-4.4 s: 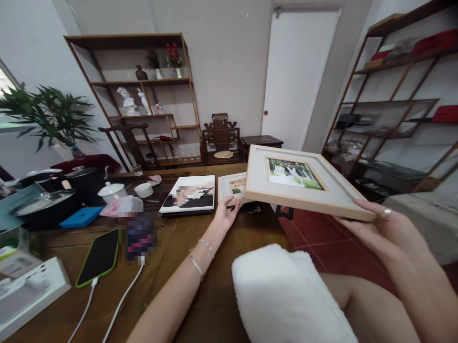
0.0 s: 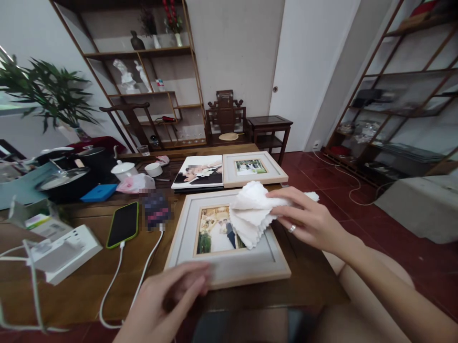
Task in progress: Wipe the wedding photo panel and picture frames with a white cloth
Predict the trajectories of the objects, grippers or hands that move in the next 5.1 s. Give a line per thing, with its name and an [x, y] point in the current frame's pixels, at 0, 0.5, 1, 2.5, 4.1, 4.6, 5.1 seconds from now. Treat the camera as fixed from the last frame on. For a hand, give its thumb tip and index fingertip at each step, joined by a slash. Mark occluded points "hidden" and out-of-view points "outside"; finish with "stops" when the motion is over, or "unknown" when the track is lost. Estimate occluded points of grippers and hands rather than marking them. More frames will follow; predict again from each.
white cloth: [252, 212] [247, 193] [248, 195] [281, 237] [234, 231] [229, 208] [227, 206]
right hand: [282, 216]/[271, 218] [269, 193]/[260, 197] [267, 195]/[258, 194] [331, 186]/[328, 185] [319, 132]/[321, 132] [282, 158]/[285, 159] [279, 156]/[282, 156]

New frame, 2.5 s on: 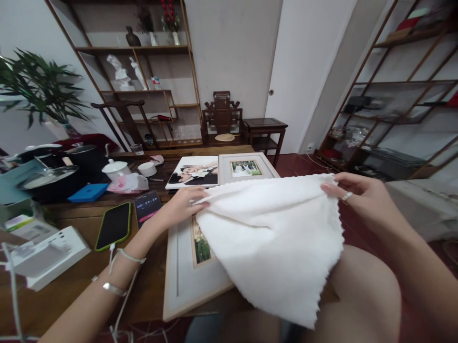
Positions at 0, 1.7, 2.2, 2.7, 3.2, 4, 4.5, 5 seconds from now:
white cloth: [276, 238] [230, 232] [225, 209] [223, 207] [226, 226] [229, 231] [229, 204] [223, 212]
left hand: [212, 204]/[211, 205] [125, 142]/[120, 143] [161, 175]/[159, 173] [155, 174]/[154, 173] [146, 247]/[160, 245] [156, 250]/[164, 247] [145, 199]/[142, 200] unknown
right hand: [324, 188]/[321, 187] [313, 136]/[315, 136] [277, 160]/[281, 161] [275, 158]/[278, 158] [299, 219]/[295, 220] [307, 270]/[292, 258] [319, 195]/[309, 190] [301, 216]/[294, 216]

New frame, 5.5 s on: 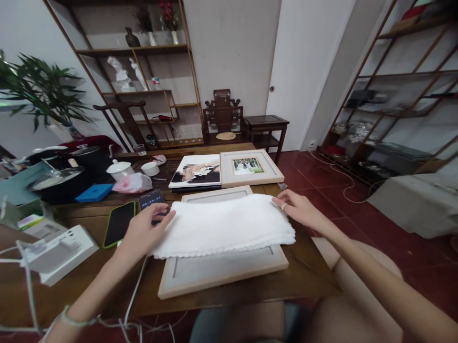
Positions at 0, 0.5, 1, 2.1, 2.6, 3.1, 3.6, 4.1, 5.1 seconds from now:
white cloth: [225, 225] [224, 224] [225, 224] [241, 217] [276, 227] [277, 229] [281, 204] [286, 201] [291, 207]
left hand: [173, 213]/[167, 211] [175, 213]/[171, 214] [173, 214]/[168, 216] [224, 189]/[213, 163] [309, 283]/[309, 244] [254, 222]/[247, 217] [256, 197]/[229, 190] [259, 219]/[260, 212] [273, 194]/[268, 191]
right hand: [274, 199]/[277, 200] [276, 198]/[282, 190] [275, 217]/[277, 202] [233, 207]/[228, 197] [258, 206]/[250, 202] [255, 195]/[260, 189] [291, 197]/[286, 187] [294, 206]/[293, 188] [298, 203]/[297, 169]

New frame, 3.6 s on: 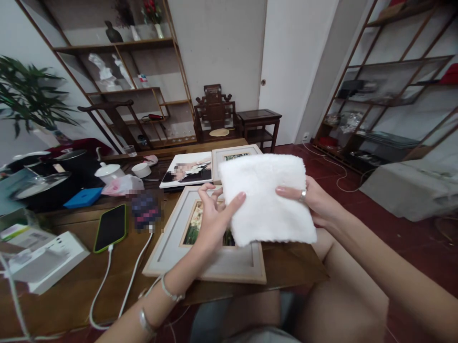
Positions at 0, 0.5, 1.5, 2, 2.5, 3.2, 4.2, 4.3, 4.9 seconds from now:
wooden picture frame with golden wedding photo: [197, 227] [197, 227] [197, 227] [197, 227] [197, 227] [213, 224] [222, 225] [222, 225] [219, 227]
white cloth: [266, 198] [272, 195] [273, 201] [265, 201] [266, 204] [265, 216] [263, 172] [252, 187] [251, 188]
left hand: [241, 193]/[216, 188] [246, 214]/[247, 208] [255, 189]/[252, 186] [247, 179]/[247, 176] [254, 215]/[249, 188] [187, 233]/[181, 217] [184, 233]/[178, 217] [184, 234]/[181, 216] [184, 241]/[197, 224]
right hand: [276, 191]/[272, 181] [280, 200]/[280, 181] [280, 197]/[279, 163] [274, 203]/[269, 179] [275, 204]/[270, 179] [280, 242]/[257, 229] [267, 196]/[257, 194] [261, 204]/[248, 204] [253, 209]/[243, 208]

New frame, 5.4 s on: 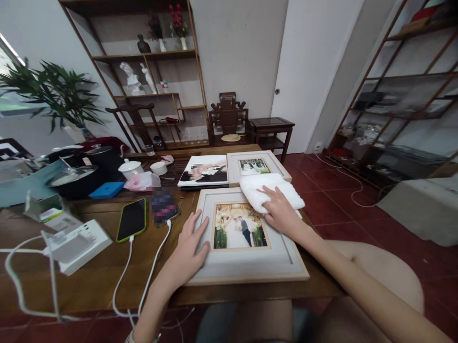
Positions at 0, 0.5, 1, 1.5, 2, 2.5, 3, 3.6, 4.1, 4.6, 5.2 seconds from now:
wooden picture frame with golden wedding photo: [240, 227] [238, 235] [237, 237] [238, 239] [239, 241] [238, 243] [232, 244] [231, 244] [233, 247] [229, 247] [236, 246]
white cloth: [270, 192] [269, 197] [270, 192] [269, 195] [269, 196] [270, 197] [292, 264] [274, 225] [270, 216] [273, 247] [266, 197]
left hand: [206, 241]/[211, 219] [198, 230]/[209, 215] [204, 236]/[212, 224] [208, 238]/[212, 224] [205, 240]/[212, 224] [199, 240]/[210, 225] [198, 239]/[211, 225] [201, 237]/[208, 221] [200, 238]/[209, 221] [198, 239]/[209, 222] [203, 238]/[210, 224]
right hand: [270, 214]/[260, 213] [271, 219]/[261, 219] [275, 213]/[261, 201] [266, 217]/[257, 213] [266, 217]/[257, 212] [265, 216]/[261, 214] [277, 300]/[273, 292] [263, 256]/[253, 248] [258, 239]/[251, 230] [266, 281]/[253, 272] [259, 216]/[251, 208]

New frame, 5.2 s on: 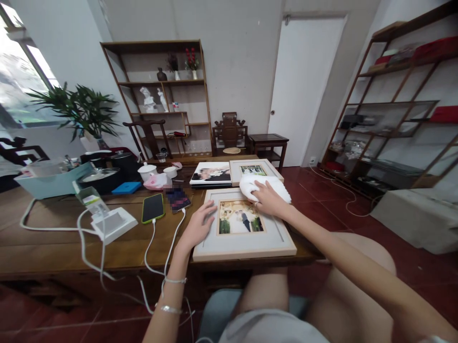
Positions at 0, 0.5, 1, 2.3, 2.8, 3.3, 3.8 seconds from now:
white cloth: [263, 188] [266, 247] [260, 178] [267, 200] [262, 207] [263, 210] [257, 208]
right hand: [258, 202]/[252, 197] [264, 291]/[252, 280] [260, 192]/[252, 194] [257, 220]/[252, 214] [244, 226]/[245, 219] [251, 232]/[244, 224] [248, 226]/[242, 218]

